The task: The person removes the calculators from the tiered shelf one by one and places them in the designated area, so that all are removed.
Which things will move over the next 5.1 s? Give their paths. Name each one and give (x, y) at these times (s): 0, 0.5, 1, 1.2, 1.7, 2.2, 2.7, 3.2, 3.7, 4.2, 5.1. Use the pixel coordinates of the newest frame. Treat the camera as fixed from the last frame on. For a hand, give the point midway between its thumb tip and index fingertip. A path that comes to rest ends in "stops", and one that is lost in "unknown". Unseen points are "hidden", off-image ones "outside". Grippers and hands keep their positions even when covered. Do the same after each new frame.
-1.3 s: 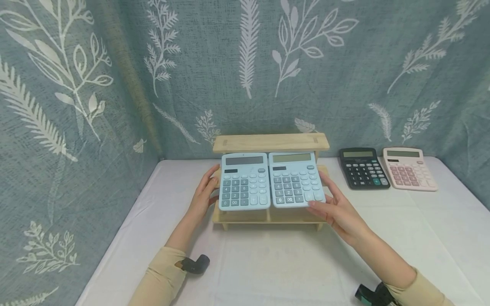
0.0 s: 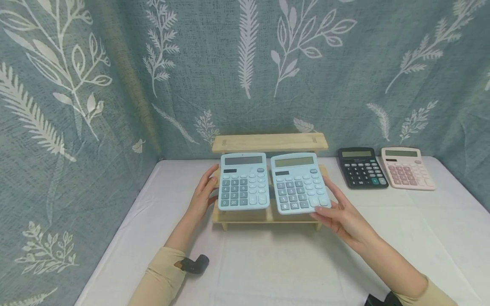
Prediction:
light blue calculator: (300, 183) (307, 187) (316, 191) (320, 193) (337, 194) (353, 192) (365, 190) (375, 192) (384, 195) (385, 199) (384, 202)
right hand: (307, 190) (316, 194) (325, 199) (331, 200) (347, 203) (360, 204) (371, 204) (380, 205) (390, 206) (392, 209) (389, 211)

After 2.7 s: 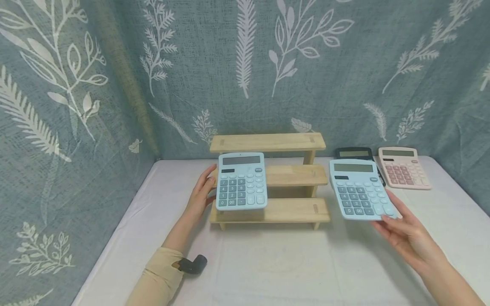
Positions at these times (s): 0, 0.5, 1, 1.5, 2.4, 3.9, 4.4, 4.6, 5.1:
light blue calculator: (363, 190) (372, 193) (382, 196) (381, 198) (380, 200) (380, 204) stops
right hand: (369, 203) (377, 205) (387, 206) (389, 208) (386, 210) (386, 218) (388, 220) stops

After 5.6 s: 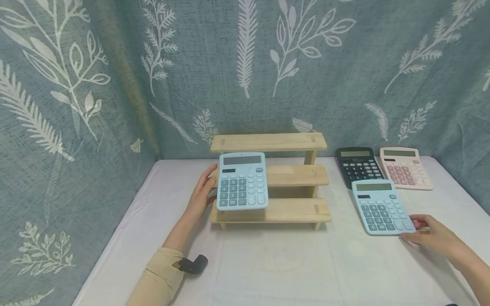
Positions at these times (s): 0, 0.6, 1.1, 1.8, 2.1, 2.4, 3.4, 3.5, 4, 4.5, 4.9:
right hand: (390, 222) (380, 214) (352, 207) (315, 203) (301, 201) (286, 203) (257, 194) (255, 192) (249, 188) stops

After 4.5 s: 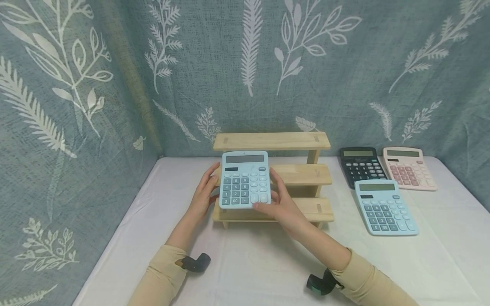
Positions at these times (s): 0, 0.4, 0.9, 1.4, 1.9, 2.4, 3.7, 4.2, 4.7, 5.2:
light blue calculator: (246, 180) (246, 180) (247, 181) (251, 183) (257, 187) (267, 190) (304, 202) (320, 204) (335, 204) (355, 201)
right hand: (252, 185) (252, 185) (254, 186) (258, 189) (265, 193) (275, 196) (312, 210) (329, 211) (345, 213) (366, 210)

